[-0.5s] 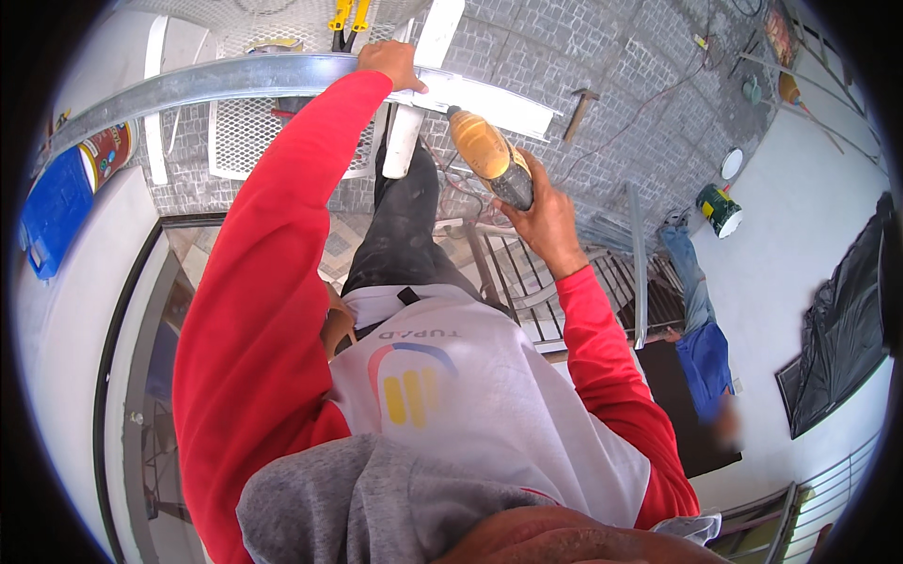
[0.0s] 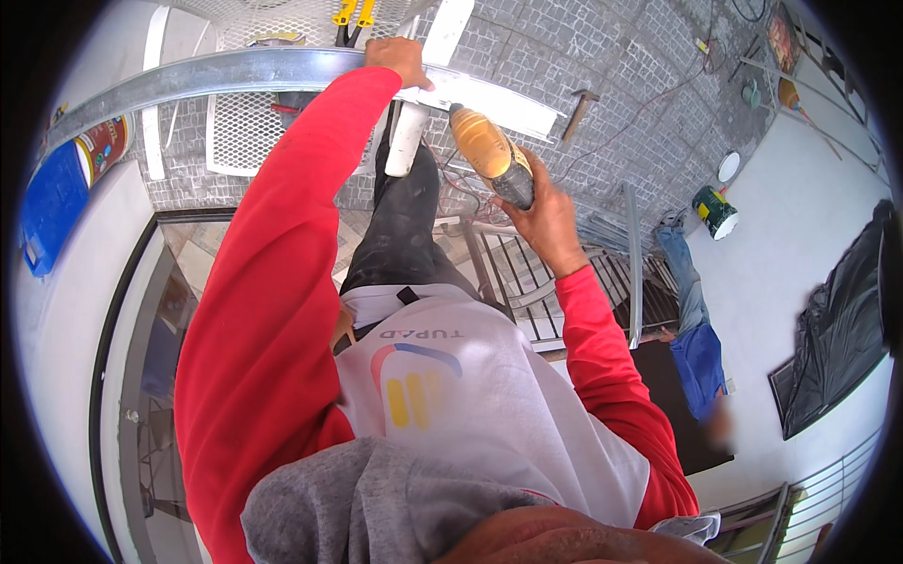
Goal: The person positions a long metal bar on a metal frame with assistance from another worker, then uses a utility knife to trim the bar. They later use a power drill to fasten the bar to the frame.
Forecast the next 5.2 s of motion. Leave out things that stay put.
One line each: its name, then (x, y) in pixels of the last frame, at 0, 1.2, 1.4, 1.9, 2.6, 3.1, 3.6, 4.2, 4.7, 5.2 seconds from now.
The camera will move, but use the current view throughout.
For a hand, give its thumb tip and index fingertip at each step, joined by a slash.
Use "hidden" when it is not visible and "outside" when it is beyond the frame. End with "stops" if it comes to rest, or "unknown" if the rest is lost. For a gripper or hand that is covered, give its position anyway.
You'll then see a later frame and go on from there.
yellow power drill: (491, 154) (494, 150) (496, 149) (498, 149) (498, 144) (506, 133) (522, 117) (525, 146) (513, 136) (513, 138)
long silver metal bar: (293, 70) (294, 69) (293, 70) (293, 70) (293, 71) (293, 69) (293, 63) (315, 72) (301, 64) (299, 61)
right hand: (498, 196)/(525, 147) (502, 198)/(527, 142) (503, 195)/(528, 137) (511, 194)/(532, 140) (511, 190)/(531, 134) (520, 175)/(535, 123) (524, 157)/(548, 120) (527, 189)/(563, 148) (509, 173)/(542, 139) (509, 176)/(545, 134)

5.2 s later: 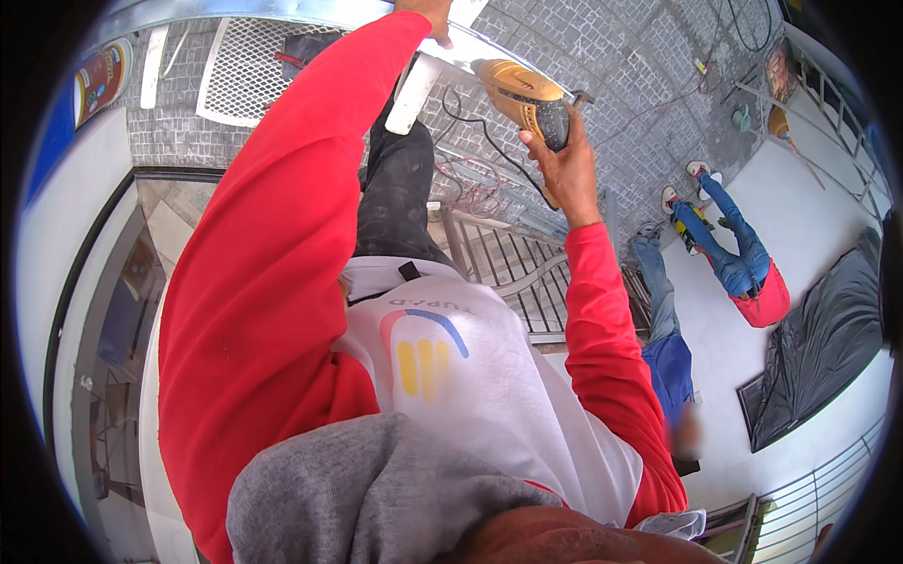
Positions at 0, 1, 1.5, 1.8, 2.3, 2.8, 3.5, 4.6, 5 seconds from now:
yellow power drill: (528, 100) (522, 108) (504, 101) (506, 101) (501, 100) stops
right hand: (520, 135)/(558, 102) (514, 142)/(553, 106) (507, 142)/(536, 90) (511, 139)/(538, 87) (508, 136)/(532, 87) (517, 131)/(533, 85) (522, 131)/(531, 80) (536, 125)/(527, 74) (520, 140)/(535, 83)

